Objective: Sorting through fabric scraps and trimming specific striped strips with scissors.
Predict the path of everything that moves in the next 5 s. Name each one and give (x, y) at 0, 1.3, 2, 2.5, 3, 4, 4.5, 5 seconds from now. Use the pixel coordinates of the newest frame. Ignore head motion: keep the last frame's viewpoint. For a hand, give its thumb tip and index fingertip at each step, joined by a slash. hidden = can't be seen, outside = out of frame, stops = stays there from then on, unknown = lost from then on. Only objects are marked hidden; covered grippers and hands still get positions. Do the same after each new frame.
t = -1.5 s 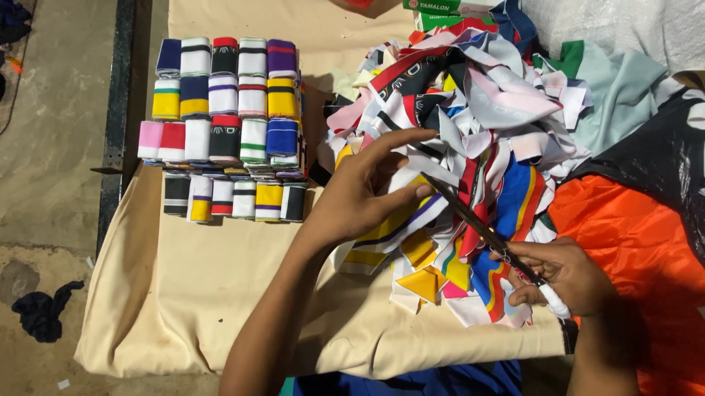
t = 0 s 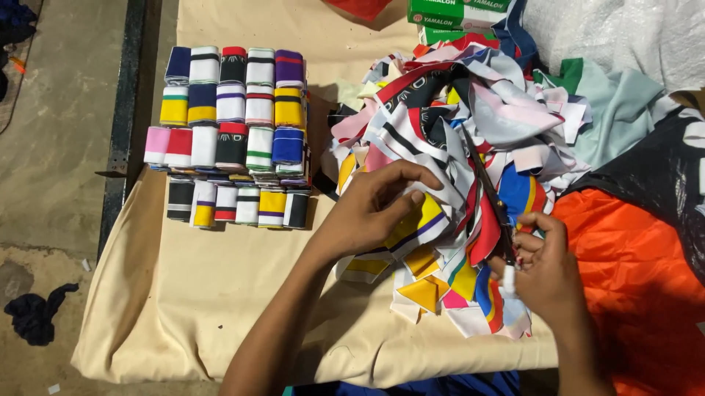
scissors with white-wrapped handle: (498, 215) (496, 231) stops
yellow, white and purple striped fabric strip: (410, 225) (429, 231) (433, 245) (467, 222) (488, 245) (455, 200) stops
left hand: (419, 192)/(436, 187) (431, 230)/(449, 180) (431, 240)/(438, 235) (439, 250)/(426, 263) (412, 233)/(416, 186) (449, 254)/(435, 230) (465, 254)/(475, 247) (455, 243)/(465, 233)
right hand: (490, 268)/(517, 221) (451, 231)/(457, 220) (442, 262)/(438, 264) (496, 240)/(475, 235) (556, 300)/(546, 301) (459, 264)/(461, 246) (488, 264)/(506, 271) (503, 281)/(513, 262)

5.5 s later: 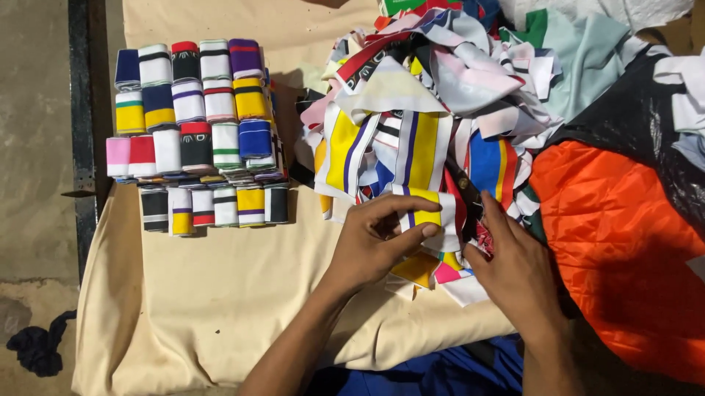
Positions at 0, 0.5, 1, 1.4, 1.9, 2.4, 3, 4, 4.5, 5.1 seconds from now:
scissors with white-wrapped handle: (471, 205) (516, 215) (513, 285) (485, 279) (476, 272) (480, 270) (480, 270) stops
yellow, white and purple striped fabric strip: (423, 171) (422, 168) (418, 158) (414, 152) stops
left hand: (433, 229)/(436, 211) (435, 225)/(441, 210) (423, 194)/(424, 176) (419, 183)/(420, 164) (420, 184)/(424, 165) (430, 191)/(431, 172) (436, 196)/(435, 173) stops
right hand: (463, 254)/(486, 193) (517, 293)/(542, 231) (488, 352)/(514, 290) (468, 354)/(469, 287) (465, 350)/(466, 289) (462, 340)/(463, 284) (463, 344)/(463, 287) (462, 340)/(467, 283) (460, 338)/(462, 286) (460, 337)/(469, 299)

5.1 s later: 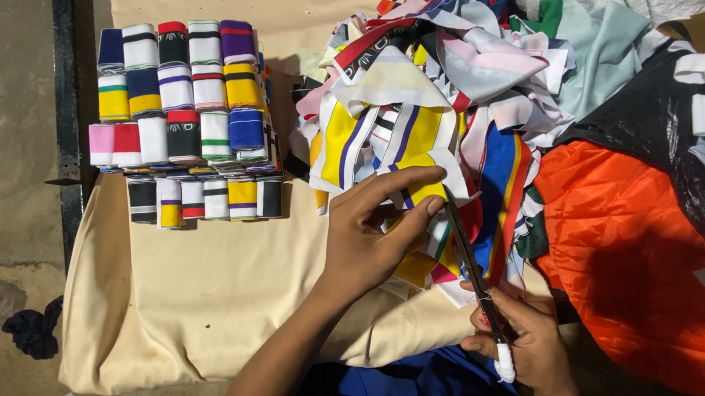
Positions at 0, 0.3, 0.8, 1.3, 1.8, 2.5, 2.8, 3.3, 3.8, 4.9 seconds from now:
left hand: (440, 201)/(440, 176) (440, 203)/(441, 176) (442, 206)/(443, 179) (442, 207)/(444, 179) (445, 209)/(445, 179) (449, 214)/(449, 177) (449, 213)/(447, 173) (451, 218)/(449, 173) (453, 221)/(452, 177) (456, 226)/(450, 175)
right hand: (456, 340)/(467, 301) (455, 345)/(464, 299) (452, 345)/(473, 323) (455, 347)/(465, 313) (454, 346)/(464, 294) (454, 346)/(462, 291) (453, 344)/(464, 296) (454, 342)/(464, 292) (457, 346)/(460, 290) (456, 346)/(458, 291)

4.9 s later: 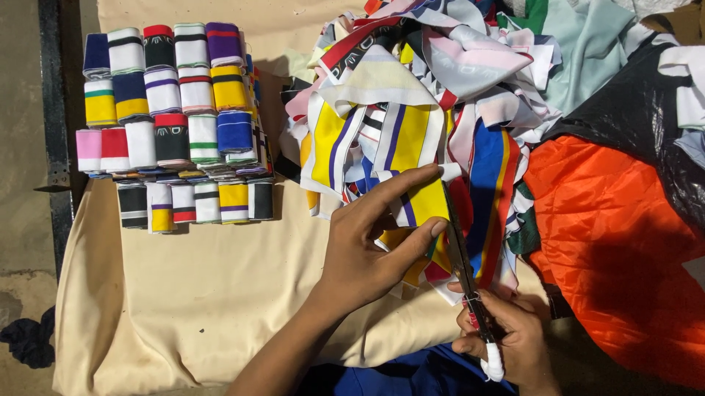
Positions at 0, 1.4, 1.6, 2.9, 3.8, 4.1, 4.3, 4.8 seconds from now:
left hand: (443, 224)/(436, 173) (446, 229)/(436, 175) (445, 229)/(436, 175) (450, 239)/(442, 181) (454, 244)/(447, 181) stops

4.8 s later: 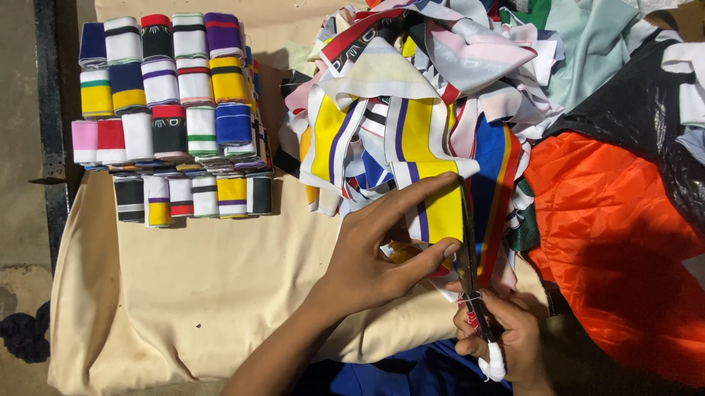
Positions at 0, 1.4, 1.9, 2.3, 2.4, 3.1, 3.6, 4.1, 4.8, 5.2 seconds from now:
left hand: (456, 244)/(452, 180) (457, 247)/(450, 179) (457, 251)/(448, 180) (455, 250)/(445, 180) (454, 249)/(445, 179) (455, 252)/(445, 181) (453, 252)/(443, 181) (454, 254)/(446, 183) stops
right hand: (449, 345)/(447, 293) (450, 342)/(446, 297) (452, 348)/(448, 296) (451, 345)/(454, 316) (451, 342)/(447, 300) (449, 341)/(451, 317) (447, 341)/(453, 316) (446, 337)/(465, 334) stops

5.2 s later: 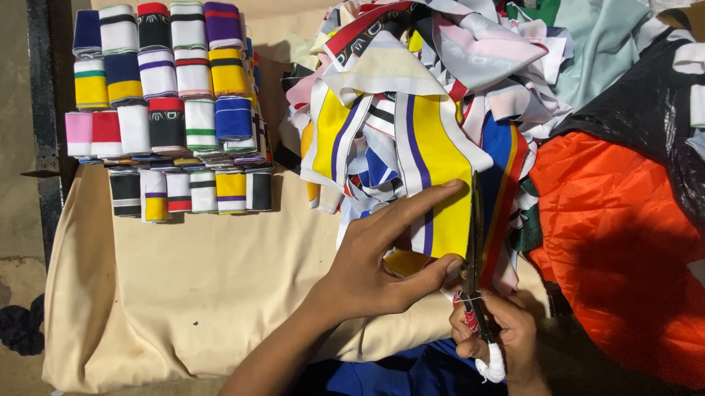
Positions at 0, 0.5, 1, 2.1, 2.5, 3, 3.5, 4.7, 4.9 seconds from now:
scissors with white-wrapped handle: (471, 273) (473, 272) (476, 276) (495, 277) (493, 241) (477, 226) (467, 252) stops
yellow, white and purple striped fabric strip: (438, 154) (440, 154) (442, 156) (369, 121) (400, 139) (402, 145) (405, 145) (422, 159) (425, 165)
left hand: (460, 262)/(456, 188) (462, 263)/(459, 191) (461, 267)/(458, 195) (333, 169)/(341, 145) (354, 181)/(363, 160) (369, 186)/(382, 175) (376, 190)/(393, 176) (411, 230)/(396, 196) (400, 217)/(406, 184)
right hand: (450, 344)/(464, 335) (453, 347)/(464, 335) (460, 352)/(467, 339) (473, 323)/(504, 257) (472, 272)/(504, 224) (470, 279)/(487, 215) (470, 278)/(485, 210) (453, 204)/(447, 194) (456, 216)/(449, 204)

